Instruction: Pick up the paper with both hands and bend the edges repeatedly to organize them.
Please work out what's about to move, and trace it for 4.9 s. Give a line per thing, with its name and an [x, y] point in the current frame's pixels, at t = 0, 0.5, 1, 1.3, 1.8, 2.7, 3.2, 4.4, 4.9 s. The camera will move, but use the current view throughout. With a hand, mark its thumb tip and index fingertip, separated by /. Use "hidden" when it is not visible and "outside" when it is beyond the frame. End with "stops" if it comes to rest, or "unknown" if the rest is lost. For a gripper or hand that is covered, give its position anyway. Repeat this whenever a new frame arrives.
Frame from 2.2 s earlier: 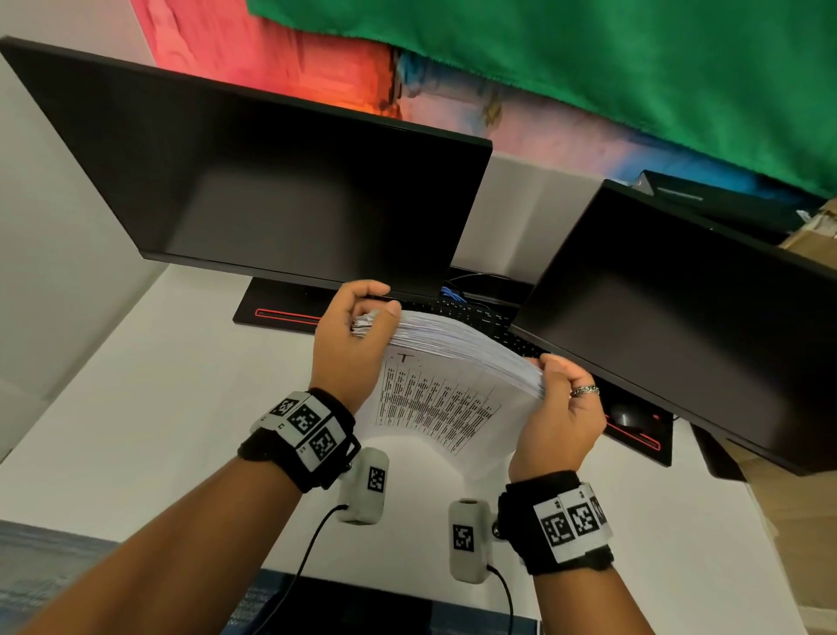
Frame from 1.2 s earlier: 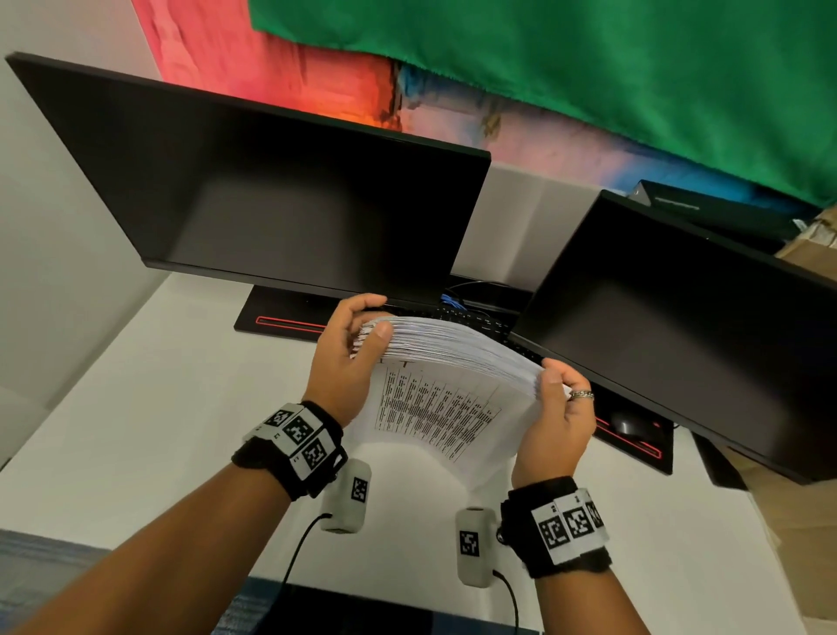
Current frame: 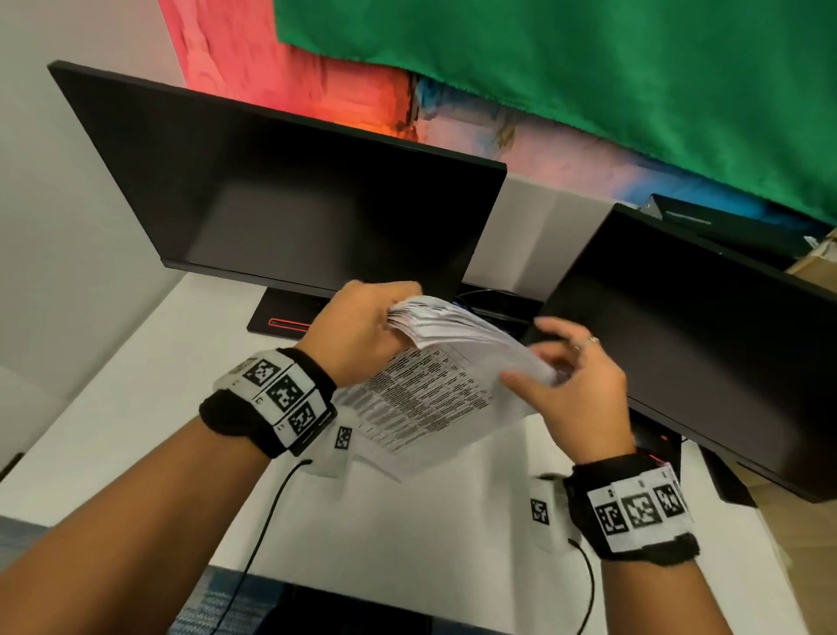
stack of printed white paper: [441, 382] [439, 395] [437, 390] [404, 439] [409, 445] [447, 421] [452, 421] [450, 420] [447, 416]
left hand: [434, 329]/[418, 332] [347, 373]/[335, 335] [369, 363]/[363, 370] [363, 413]/[343, 400] [341, 415]/[332, 406] [374, 388]/[366, 368] [379, 362]/[377, 350] [378, 359]/[377, 362] [364, 360]/[363, 353]
right hand: [502, 373]/[532, 324] [517, 370]/[523, 351] [509, 404]/[515, 390] [470, 447]/[480, 446] [462, 443]/[474, 445] [517, 428]/[553, 402] [531, 418]/[533, 414] [552, 406]/[551, 404] [544, 408]/[551, 402]

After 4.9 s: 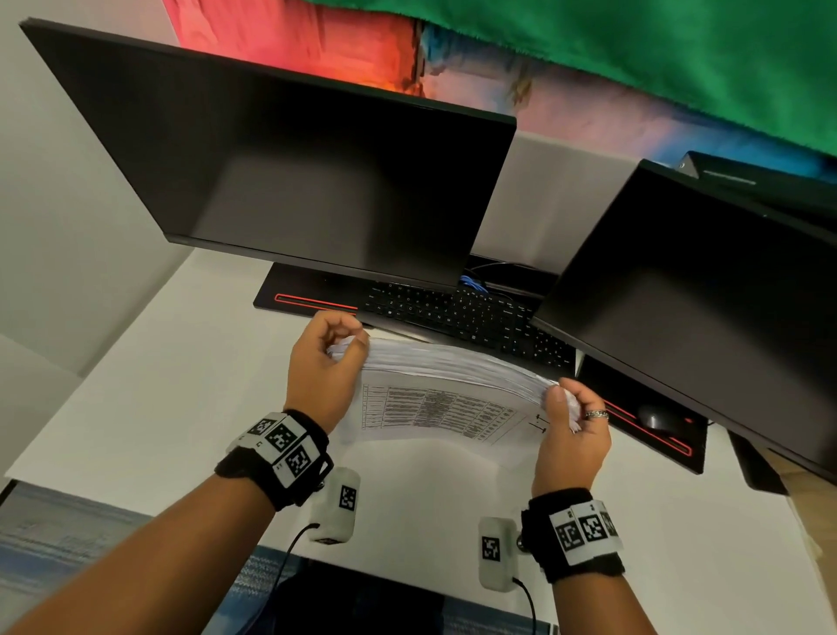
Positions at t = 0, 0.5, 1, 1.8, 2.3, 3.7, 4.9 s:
left hand: [362, 336]/[360, 329] [362, 336]/[369, 339] [360, 329]/[367, 329] [384, 382]/[369, 366] [392, 402]/[380, 386] [362, 350]/[362, 339] [390, 379]/[382, 319]
right hand: [553, 389]/[561, 382] [558, 387]/[558, 383] [558, 384]/[564, 375] [512, 409]/[536, 389] [515, 413]/[541, 396] [536, 395]/[538, 388] [497, 412]/[530, 378]

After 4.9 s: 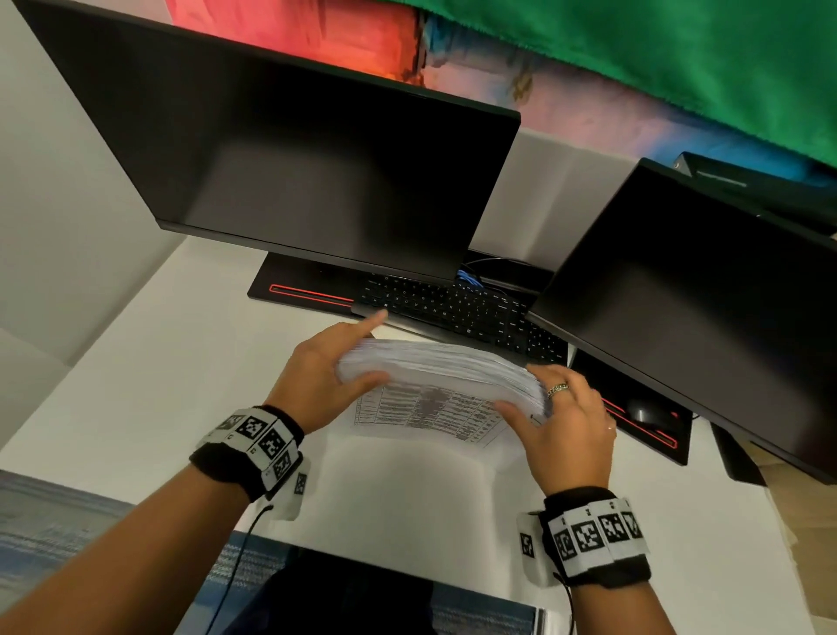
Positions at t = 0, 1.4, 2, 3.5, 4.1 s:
stack of printed white paper: [442, 389] [442, 362] [439, 369] [454, 350] [442, 368]
left hand: [390, 370]/[383, 311] [395, 349]/[386, 314] [364, 301]/[372, 285] [406, 351]/[383, 333] [363, 310]/[375, 307]
right hand: [495, 404]/[527, 371] [480, 378]/[500, 356] [516, 345]/[543, 330] [483, 381]/[495, 374] [528, 356]/[539, 333]

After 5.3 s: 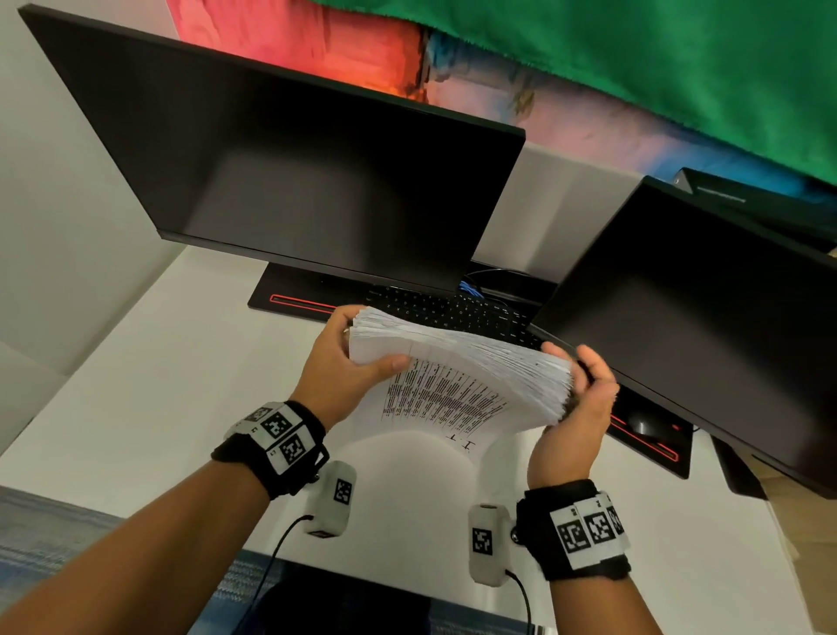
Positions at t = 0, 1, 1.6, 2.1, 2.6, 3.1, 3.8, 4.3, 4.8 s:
stack of printed white paper: [452, 381] [461, 368] [452, 370] [426, 366] [444, 399] [446, 399] [449, 421] stops
left hand: [405, 363]/[379, 321] [409, 343]/[403, 323] [411, 354]/[405, 330] [431, 342]/[405, 331] [377, 370]/[371, 356] [385, 381]/[378, 365] [363, 353]/[371, 356] [359, 345]/[361, 333] [351, 350]/[365, 348]
right hand: [589, 357]/[565, 339] [496, 387]/[520, 369] [486, 386]/[552, 347] [450, 348]/[457, 337] [507, 388]/[522, 369] [505, 424]/[528, 407] [552, 408]/[550, 399] [558, 406]/[575, 389] [559, 415]/[574, 394]

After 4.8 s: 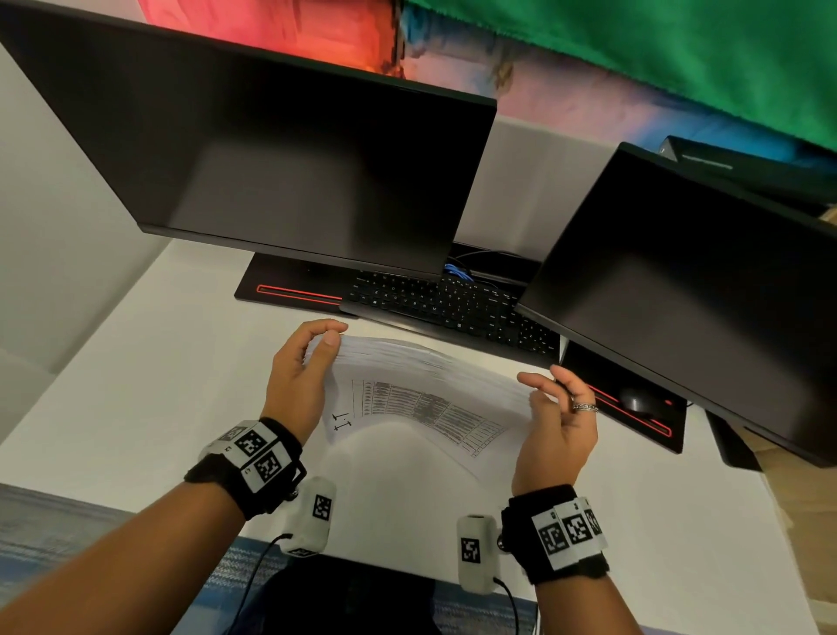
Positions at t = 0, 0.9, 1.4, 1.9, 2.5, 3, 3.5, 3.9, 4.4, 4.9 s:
stack of printed white paper: [429, 403] [429, 392] [428, 346] [484, 323] [457, 391] [454, 388] [453, 386] [459, 384] [453, 381] [462, 374]
left hand: [329, 334]/[344, 332] [370, 359]/[366, 342] [382, 280]/[347, 209] [380, 361]/[389, 345] [379, 329]/[387, 310] [369, 308]/[377, 275] [402, 368]/[382, 339] [415, 346]/[409, 318] [419, 360]/[390, 324] [466, 366]/[451, 297]
right hand: [542, 392]/[555, 370] [497, 390]/[516, 350] [457, 347]/[471, 325] [492, 353]/[511, 335] [548, 363]/[540, 351] [505, 382]/[557, 348] [498, 392]/[532, 366] [497, 379]/[522, 361] [488, 389]/[511, 363] [477, 356]/[484, 342]

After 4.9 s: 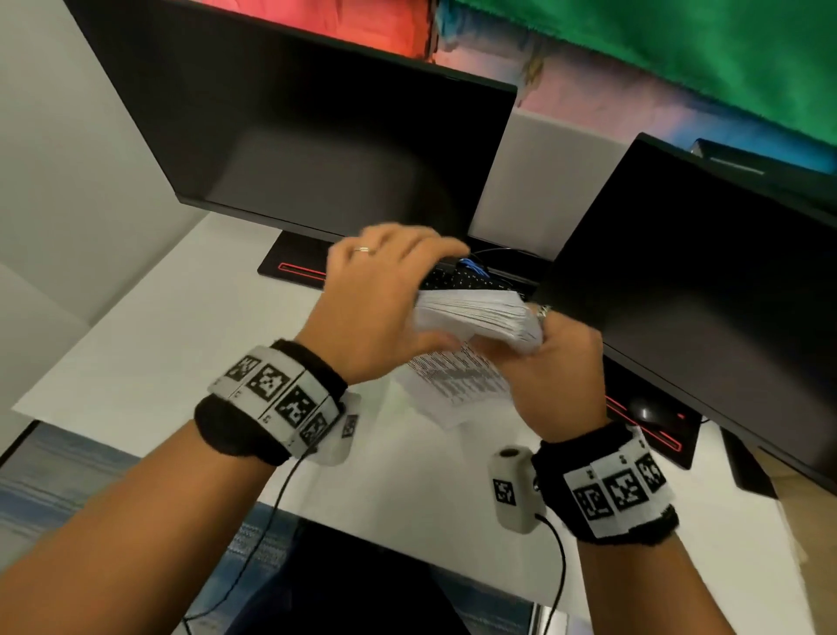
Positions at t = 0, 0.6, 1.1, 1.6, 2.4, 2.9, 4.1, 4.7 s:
stack of printed white paper: [458, 347] [473, 337] [448, 395] [456, 396] stops
left hand: [461, 339]/[454, 271] [391, 325]/[382, 310] [329, 322]/[363, 316] [358, 323]/[380, 319] [394, 366]/[371, 317] [400, 384]/[395, 359] [378, 337]/[380, 327] [369, 330]/[384, 333]
right hand: [474, 331]/[482, 318] [528, 378]/[552, 360] [495, 434]/[526, 405] [521, 413]/[554, 391] [516, 429]/[560, 385] [504, 432]/[522, 416] [542, 397]/[566, 383] [573, 387]/[569, 373]

